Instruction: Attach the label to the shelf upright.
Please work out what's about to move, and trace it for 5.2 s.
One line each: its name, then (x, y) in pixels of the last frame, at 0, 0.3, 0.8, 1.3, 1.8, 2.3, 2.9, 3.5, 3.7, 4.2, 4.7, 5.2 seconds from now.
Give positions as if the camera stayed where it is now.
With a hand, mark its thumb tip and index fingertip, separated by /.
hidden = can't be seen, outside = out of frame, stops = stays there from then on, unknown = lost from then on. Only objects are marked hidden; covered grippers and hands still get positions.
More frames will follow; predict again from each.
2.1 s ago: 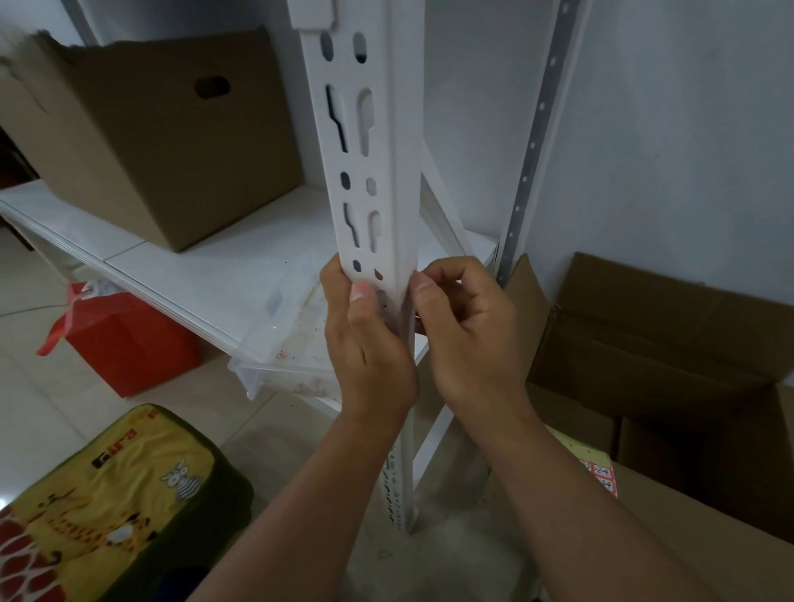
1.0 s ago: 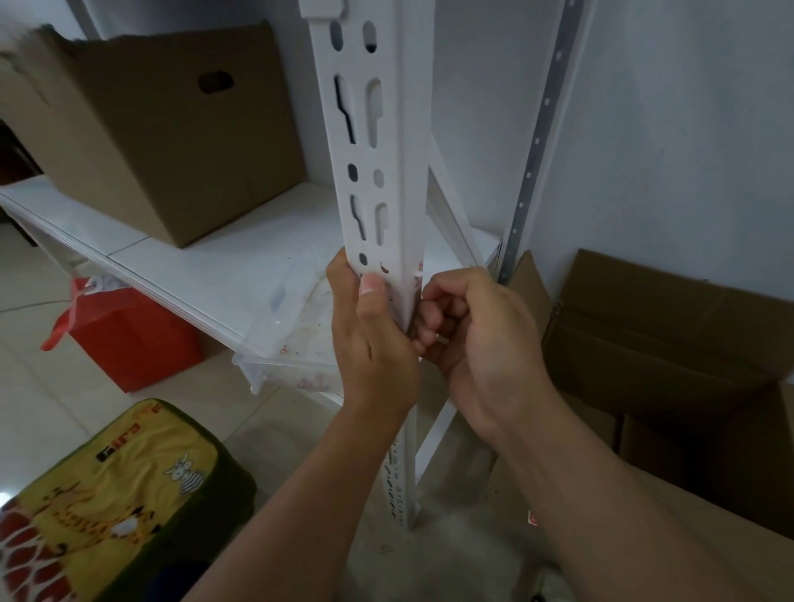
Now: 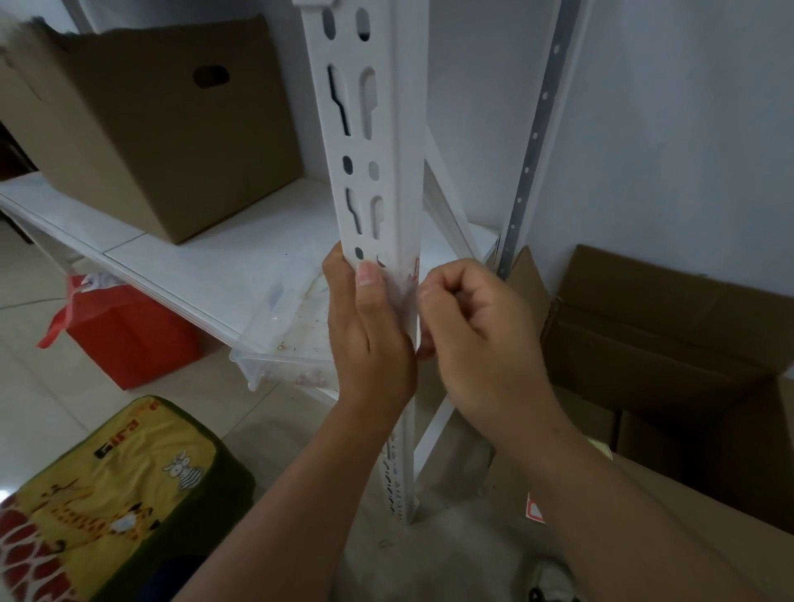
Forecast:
left hand: (365, 260)/(384, 261) (366, 261)/(385, 262) (368, 261)/(382, 257) (383, 284)/(336, 240) (437, 296)/(432, 275) (310, 253)/(330, 322) (310, 304)/(309, 323) (325, 246)/(386, 271) (341, 247)/(400, 252) (344, 256)/(398, 246) (338, 255)/(400, 260) (344, 257)/(409, 262)
right hand: (418, 283)/(404, 302) (415, 262)/(405, 288) (398, 281)/(405, 276) (443, 284)/(424, 300) (457, 295)/(423, 299) (437, 284)/(423, 302) (421, 278)/(396, 282) (421, 275)/(402, 287) (422, 274)/(404, 296) (422, 277)/(412, 304) (429, 279)/(406, 308) (411, 278)/(407, 289)

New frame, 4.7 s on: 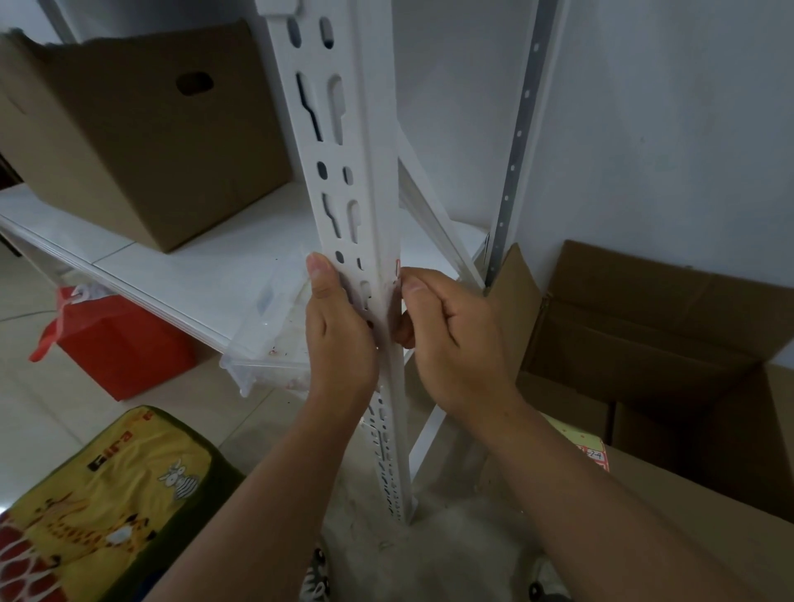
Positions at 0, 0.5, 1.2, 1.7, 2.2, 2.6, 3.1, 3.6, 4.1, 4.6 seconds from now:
left hand: (321, 258)/(383, 261) (325, 260)/(392, 263) (319, 258)/(394, 268) (317, 257)/(397, 273) (320, 256)/(400, 282) (314, 257)/(395, 279) (319, 256)/(383, 259) (388, 295)/(382, 279) (375, 296)/(397, 311) (274, 266)/(296, 296)
right hand: (411, 279)/(390, 308) (393, 278)/(389, 290) (393, 280)/(390, 295) (400, 278)/(393, 294) (399, 289)/(394, 307) (398, 275)/(389, 294) (413, 294)/(399, 311) (419, 293)/(401, 311) (403, 314)/(397, 325) (400, 286)/(385, 274)

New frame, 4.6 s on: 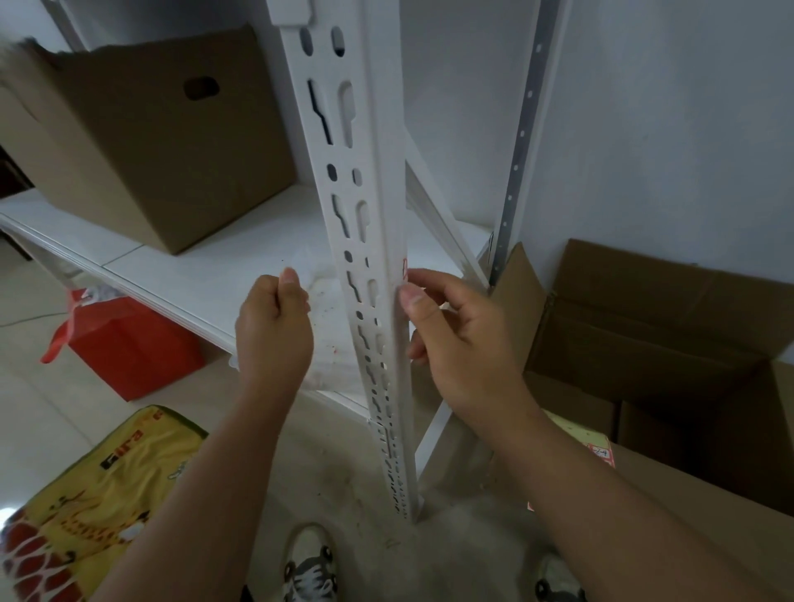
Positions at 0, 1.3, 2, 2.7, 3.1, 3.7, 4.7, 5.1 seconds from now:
left hand: (283, 266)/(304, 296) (329, 256)/(394, 268) (327, 259)/(406, 276) (323, 260)/(405, 275) (325, 261)/(400, 278) (323, 261)/(407, 261) (327, 262)/(394, 266) (326, 263)/(392, 265)
right hand: (407, 284)/(393, 273) (417, 256)/(399, 297) (412, 257)/(389, 284) (411, 258)/(390, 282) (412, 259)/(391, 273) (408, 261)/(389, 275) (411, 265)/(409, 268) (409, 261)/(410, 273)

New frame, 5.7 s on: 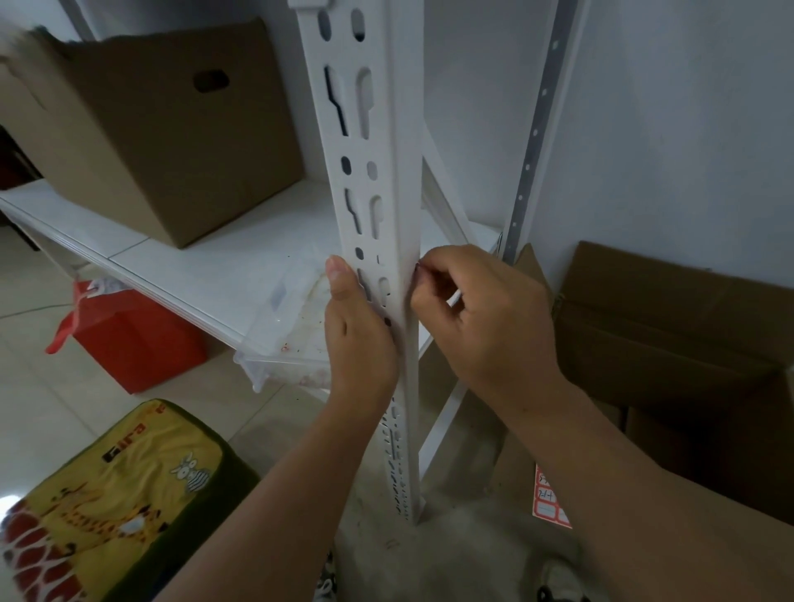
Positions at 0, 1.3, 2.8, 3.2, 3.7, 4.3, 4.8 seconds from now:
left hand: (338, 259)/(408, 267) (340, 262)/(400, 267) (304, 270)/(316, 301) (326, 313)/(323, 340) (326, 300)/(332, 336) (340, 258)/(397, 272) (335, 266)/(388, 281)
right hand: (423, 267)/(421, 274) (437, 273)/(421, 274) (447, 285)/(425, 272) (419, 277)/(403, 275) (415, 271)/(405, 282) (420, 265)/(407, 295) (424, 266)/(411, 297)

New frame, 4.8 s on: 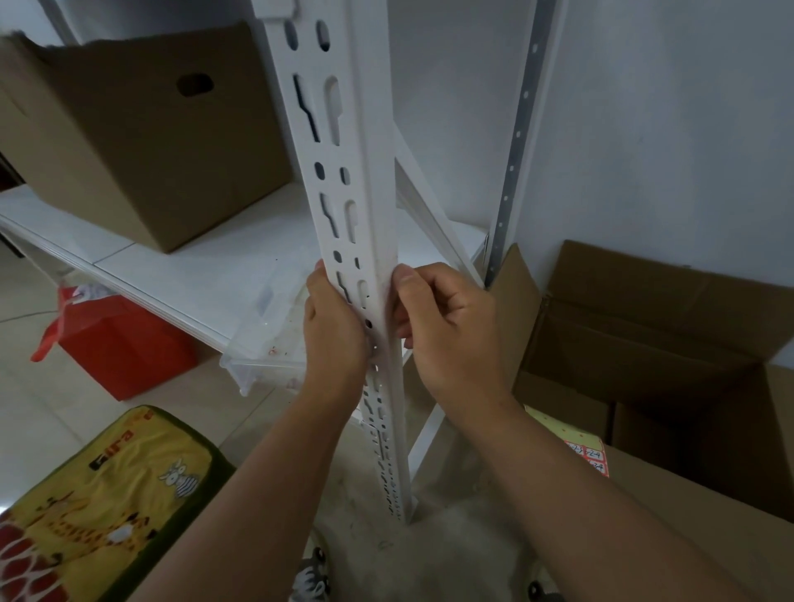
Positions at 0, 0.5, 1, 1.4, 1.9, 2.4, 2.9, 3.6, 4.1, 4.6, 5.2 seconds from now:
small red and white label sticker: hidden hidden hidden hidden hidden hidden (401, 292) (424, 309) hidden hidden hidden
left hand: (316, 269)/(369, 283) (317, 274)/(363, 294) (319, 270)/(372, 280) (319, 272)/(369, 286) (314, 271)/(367, 283) (315, 272)/(368, 285) (338, 293)/(333, 280) (406, 307)/(420, 311) (315, 276)/(347, 333) (301, 297)/(303, 331) (305, 285)/(313, 281)
right hand: (403, 268)/(390, 299) (402, 271)/(387, 299) (403, 274)/(396, 267) (395, 269)/(396, 273) (402, 288)/(406, 282) (430, 278)/(402, 272) (416, 308)/(398, 290) (422, 309)/(430, 315) (422, 300)/(419, 328) (422, 295)/(415, 331) (401, 309)/(398, 273)

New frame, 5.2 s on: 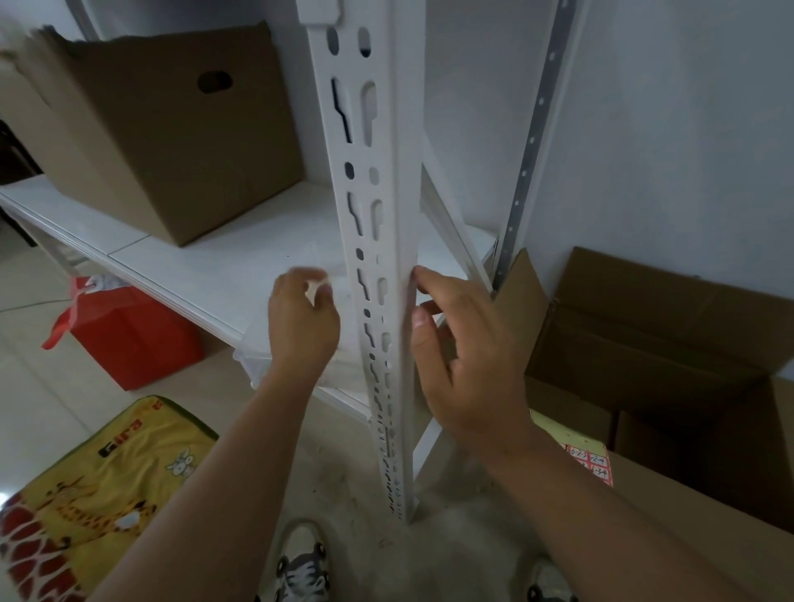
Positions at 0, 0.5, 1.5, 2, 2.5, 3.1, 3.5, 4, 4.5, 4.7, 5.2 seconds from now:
left hand: (321, 281)/(329, 278) (346, 259)/(399, 268) (354, 266)/(395, 274) (355, 263)/(394, 274) (359, 265)/(400, 266) (405, 285)/(380, 268) (411, 289)/(420, 297) (318, 257)/(346, 305) (329, 273)/(358, 295) stops
right hand: (419, 307)/(417, 272) (425, 298)/(421, 265) (423, 274)/(404, 312) (424, 275)/(398, 282) (427, 273)/(397, 280) (446, 288)/(432, 264) (427, 293)/(423, 273) (419, 281)/(401, 271) (410, 280)/(382, 276) stops

